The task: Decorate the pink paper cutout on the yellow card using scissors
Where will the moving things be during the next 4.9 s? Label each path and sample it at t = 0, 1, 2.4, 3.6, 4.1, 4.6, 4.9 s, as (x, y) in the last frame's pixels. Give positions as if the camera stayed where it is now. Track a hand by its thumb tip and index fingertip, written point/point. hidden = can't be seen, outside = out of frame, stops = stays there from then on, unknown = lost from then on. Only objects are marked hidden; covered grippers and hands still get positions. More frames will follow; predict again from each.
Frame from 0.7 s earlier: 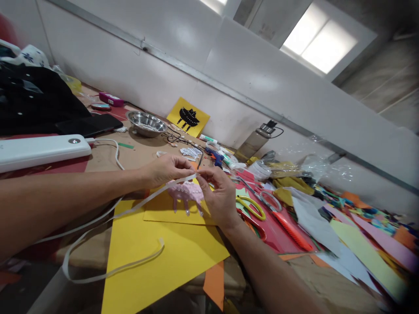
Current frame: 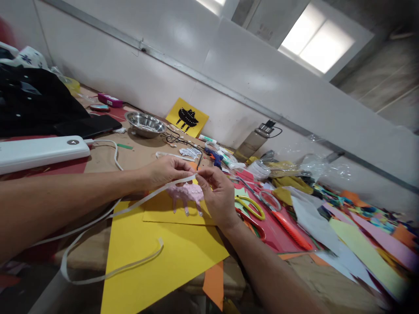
scissors with red and yellow handles: (247, 212) (237, 207) (208, 187) (208, 189) (212, 188) (212, 191) (210, 194)
left hand: (195, 176)/(192, 182) (190, 159)/(188, 161) (192, 159)/(188, 158) (195, 162)/(192, 164) (187, 170)/(190, 169) (190, 171)/(192, 170) (192, 174)/(192, 178)
right hand: (198, 177)/(197, 177) (246, 216)/(237, 192) (203, 193)/(201, 167) (205, 192)/(204, 169) (209, 193)/(209, 172) (209, 197)/(209, 176) (207, 199)/(207, 178)

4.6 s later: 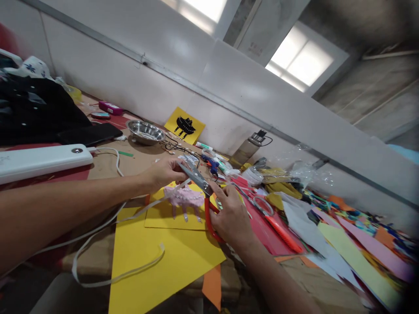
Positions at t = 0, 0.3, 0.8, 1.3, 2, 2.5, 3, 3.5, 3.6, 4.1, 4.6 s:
scissors with red and yellow handles: (211, 197) (209, 201) (212, 203) (237, 205) (240, 215) (240, 213) (234, 215) (245, 215) stops
long white ribbon strip: (86, 242) (87, 245) (84, 244) (87, 248) (100, 235) (100, 226) (96, 226) (93, 224) (92, 225) (88, 229) (87, 231)
left hand: (191, 179)/(192, 178) (192, 181)/(193, 185) (193, 187)/(195, 186) (180, 157)/(178, 158) (175, 163)/(171, 162) (173, 175)/(170, 177) (169, 166)/(166, 168) stops
right hand: (208, 203)/(208, 183) (206, 205)/(205, 185) (209, 208)/(208, 188) (235, 210)/(234, 195) (239, 207)/(235, 198) (230, 199)/(226, 196) (226, 194)/(223, 195) (186, 187)/(182, 189) (181, 188)/(177, 190) (175, 193)/(174, 198) (180, 192)/(173, 191)

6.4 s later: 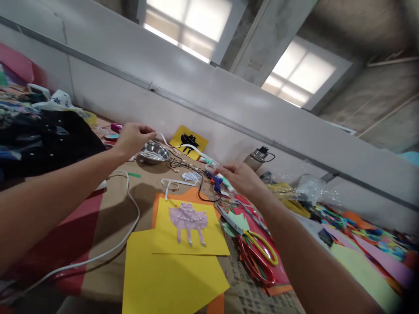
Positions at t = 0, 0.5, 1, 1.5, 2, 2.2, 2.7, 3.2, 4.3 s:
long white ribbon strip: (193, 149) (157, 143) (159, 154) (156, 155) stops
shiny white ribbon strip: (172, 181) (172, 181) (175, 186) (180, 193) (183, 207) (189, 208) (194, 198) (192, 203) (132, 236)
left hand: (157, 135)/(156, 135) (150, 146)/(151, 147) (157, 145)/(160, 144) (181, 166)/(184, 174) (189, 184)/(183, 187) (189, 181)/(183, 181) (190, 180)/(185, 179) (192, 175)/(191, 175) (181, 164)/(179, 165)
right hand: (215, 167)/(213, 175) (162, 136)/(159, 137) unknown

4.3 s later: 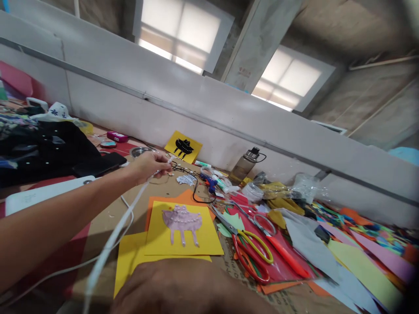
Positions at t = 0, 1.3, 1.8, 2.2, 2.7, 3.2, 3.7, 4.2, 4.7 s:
shiny white ribbon strip: (118, 229) (133, 234) (136, 232) (144, 241) (144, 239) (145, 239) (139, 235) stops
left hand: (173, 167)/(170, 168) (186, 198)/(182, 207) (185, 198)/(184, 207) (185, 200)/(185, 205) (180, 193)/(178, 195) (181, 194)/(178, 195) (184, 198)/(182, 202) (184, 200)/(183, 206) (185, 201)/(182, 207)
right hand: outside (187, 196)/(187, 200) (188, 195)/(188, 200) (190, 194)/(190, 198) (192, 194)/(193, 199) (187, 198)/(190, 196) (187, 197)/(186, 198) (186, 198)/(186, 202) (188, 200)/(189, 203)

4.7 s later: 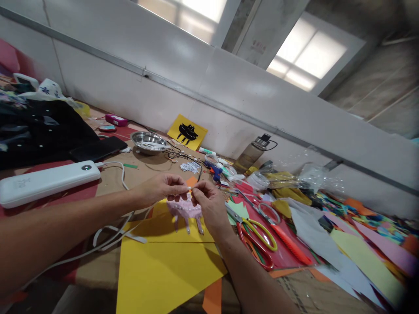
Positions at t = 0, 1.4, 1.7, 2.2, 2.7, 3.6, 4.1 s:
shiny white ribbon strip: (139, 222) (129, 223) (134, 226) (135, 224) (134, 224) (130, 224) (141, 224)
left hand: (191, 189)/(187, 195) (190, 189)/(187, 191) (186, 191)/(185, 190) (186, 191)/(185, 192) (188, 190)/(186, 192) (188, 192)/(187, 193) (181, 172)/(178, 174)
right hand: (193, 189)/(194, 192) (190, 189)/(191, 191) (189, 190)/(190, 193) (187, 188)/(188, 192) (187, 189)/(188, 192) (187, 191)/(189, 193) (225, 202)/(224, 202)

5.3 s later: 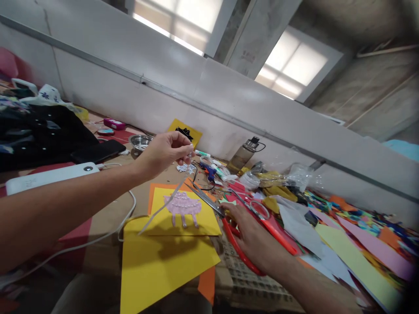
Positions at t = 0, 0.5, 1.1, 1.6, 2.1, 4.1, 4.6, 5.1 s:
scissors with red and yellow handles: (227, 220) (217, 216) (213, 217) (213, 221) (216, 219) hidden hidden (223, 210)
left hand: (195, 148)/(191, 149) (202, 155)/(198, 156) (202, 157)/(199, 159) (202, 159)/(198, 160) (202, 159)/(198, 159) (204, 183)/(199, 189) (201, 180)/(197, 186) (205, 183)/(197, 187)
right hand: (227, 228)/(218, 207) (207, 223)/(207, 204) (201, 222)/(203, 207) (202, 224)/(201, 211) (205, 224)/(206, 210) unknown

